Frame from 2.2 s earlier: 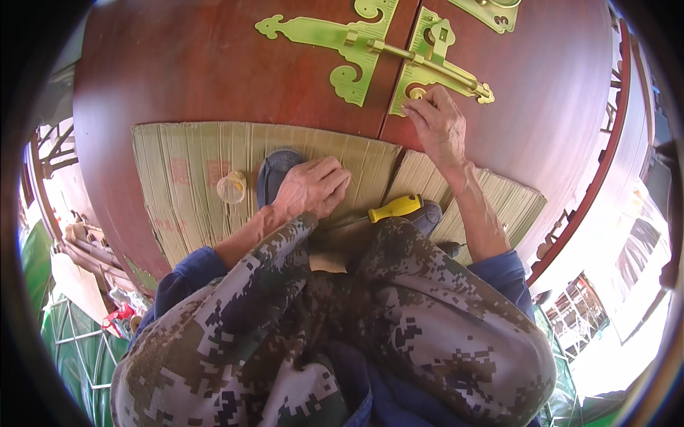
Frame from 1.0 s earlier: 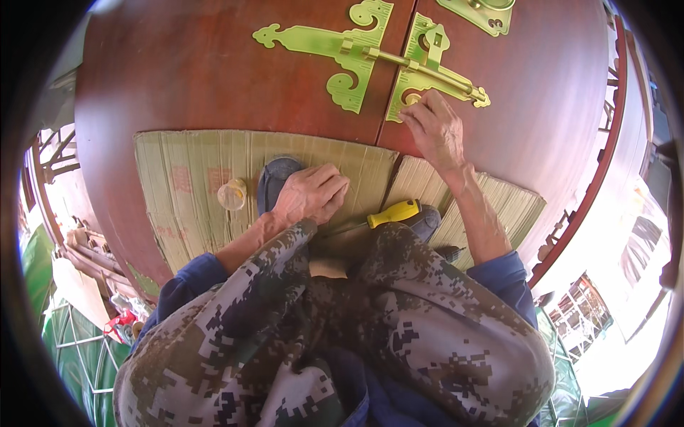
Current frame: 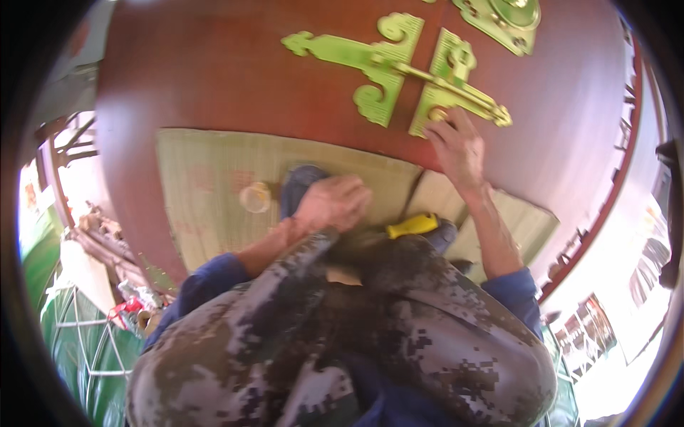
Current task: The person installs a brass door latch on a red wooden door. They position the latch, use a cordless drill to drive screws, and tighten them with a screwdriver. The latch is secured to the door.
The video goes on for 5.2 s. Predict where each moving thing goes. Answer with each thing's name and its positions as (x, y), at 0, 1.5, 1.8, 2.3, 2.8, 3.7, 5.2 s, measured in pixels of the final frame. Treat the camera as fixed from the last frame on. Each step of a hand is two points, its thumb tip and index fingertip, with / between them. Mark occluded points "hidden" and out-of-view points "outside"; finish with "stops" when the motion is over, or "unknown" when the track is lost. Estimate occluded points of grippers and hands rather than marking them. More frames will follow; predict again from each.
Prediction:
left hand: (361, 204)/(363, 200) (364, 197)/(366, 193) (366, 196)/(368, 190) (416, 132)/(425, 124) (408, 125)/(410, 121) (411, 127)/(414, 119) (410, 126)/(408, 120)
right hand: (429, 133)/(432, 130) (430, 131)/(434, 129) (430, 142)/(435, 141) (414, 230)/(420, 225) (394, 243)/(402, 238) stops

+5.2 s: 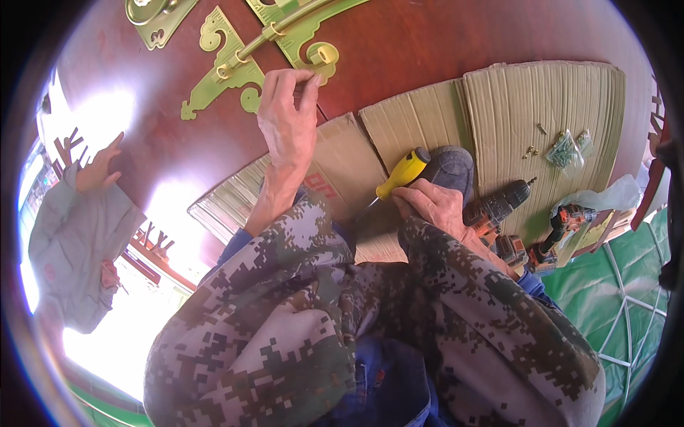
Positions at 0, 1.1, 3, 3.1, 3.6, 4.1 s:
right hand: (399, 199)/(399, 192) (398, 198)/(398, 191) (401, 199)/(399, 191) (401, 199)/(399, 191) (403, 196)/(401, 189) (405, 180)/(403, 172)

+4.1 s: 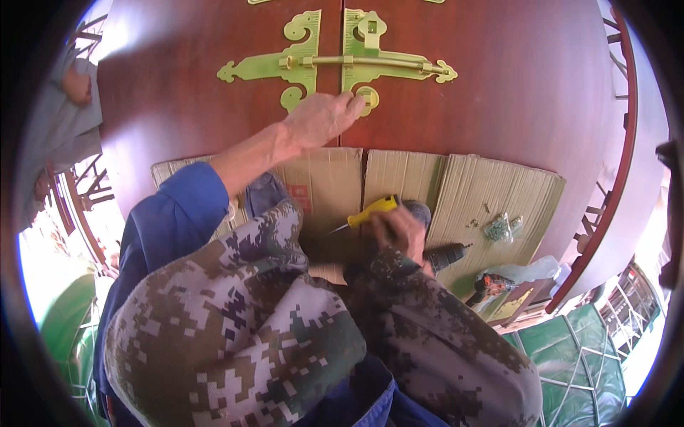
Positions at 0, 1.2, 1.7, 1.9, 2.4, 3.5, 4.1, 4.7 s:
ornate brass latch keeper plate: (280, 65) (280, 65) (280, 65) (280, 65) (295, 66) (300, 64) (307, 66) (310, 63)
left hand: (347, 115)/(349, 102) (319, 203)/(320, 197) (311, 181)/(311, 173) (285, 89)/(275, 67) (292, 82)/(289, 54) (292, 78)/(289, 55) (295, 84)/(299, 57) (298, 84)/(304, 58)
right hand: (378, 216)/(380, 210) (372, 113)/(366, 106) (369, 116)/(365, 107) (387, 32)/(396, 20) (374, 40)/(385, 37) (379, 111)/(372, 101) (336, 136)/(342, 108) (336, 132)/(344, 112)

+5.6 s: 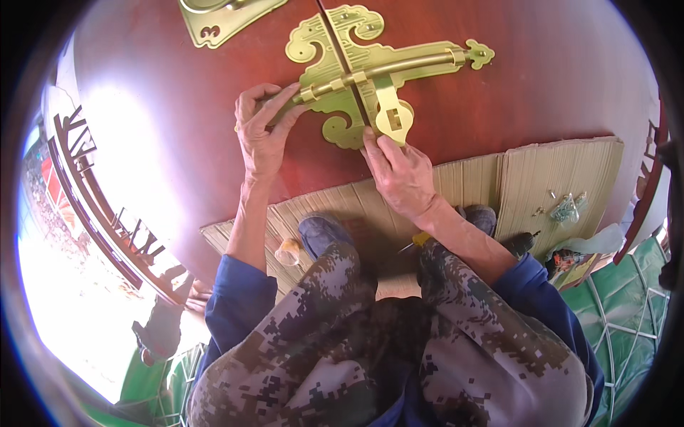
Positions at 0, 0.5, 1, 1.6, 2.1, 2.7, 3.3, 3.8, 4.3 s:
left hand: (303, 110)/(296, 87) (292, 112)/(285, 87) (292, 112)/(288, 88) (295, 112)/(289, 88) (289, 118)/(269, 87) (285, 115)/(270, 90) (277, 121)/(265, 96) stops
right hand: (377, 159)/(369, 129) (370, 167)/(362, 133) (368, 163)/(363, 131) (367, 161)/(363, 130) (372, 163)/(368, 134) (410, 121)/(408, 132) (390, 135)/(382, 145) stops

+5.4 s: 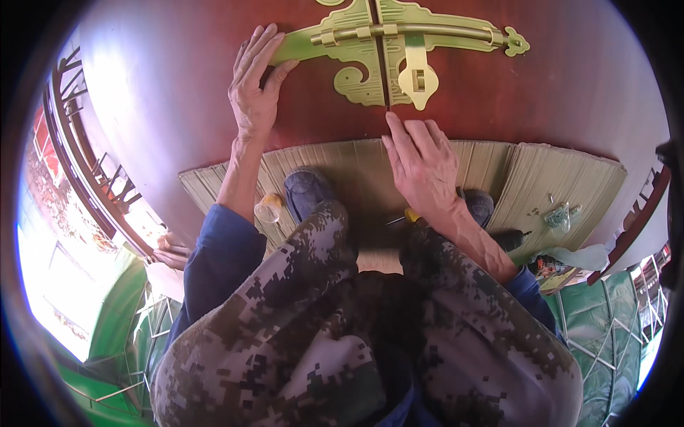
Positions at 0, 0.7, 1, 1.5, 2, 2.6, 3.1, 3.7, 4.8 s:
brass sliding bolt with hasp handle: (414, 34) (414, 34) (414, 34) (414, 34) (414, 34) (432, 33) (410, 34) stops
ornate brass latch keeper plate: (325, 39) (335, 41) (324, 47) (321, 46) (319, 46) (324, 46) (322, 47) (321, 42) (339, 38)
right hand: (388, 140)/(391, 113) (387, 122)/(389, 90) (388, 126)/(384, 91) (388, 132)/(388, 109) (418, 93)/(408, 118) (433, 92)/(420, 115) (403, 111)/(403, 127) (372, 156)/(372, 124) (382, 143)/(379, 116)

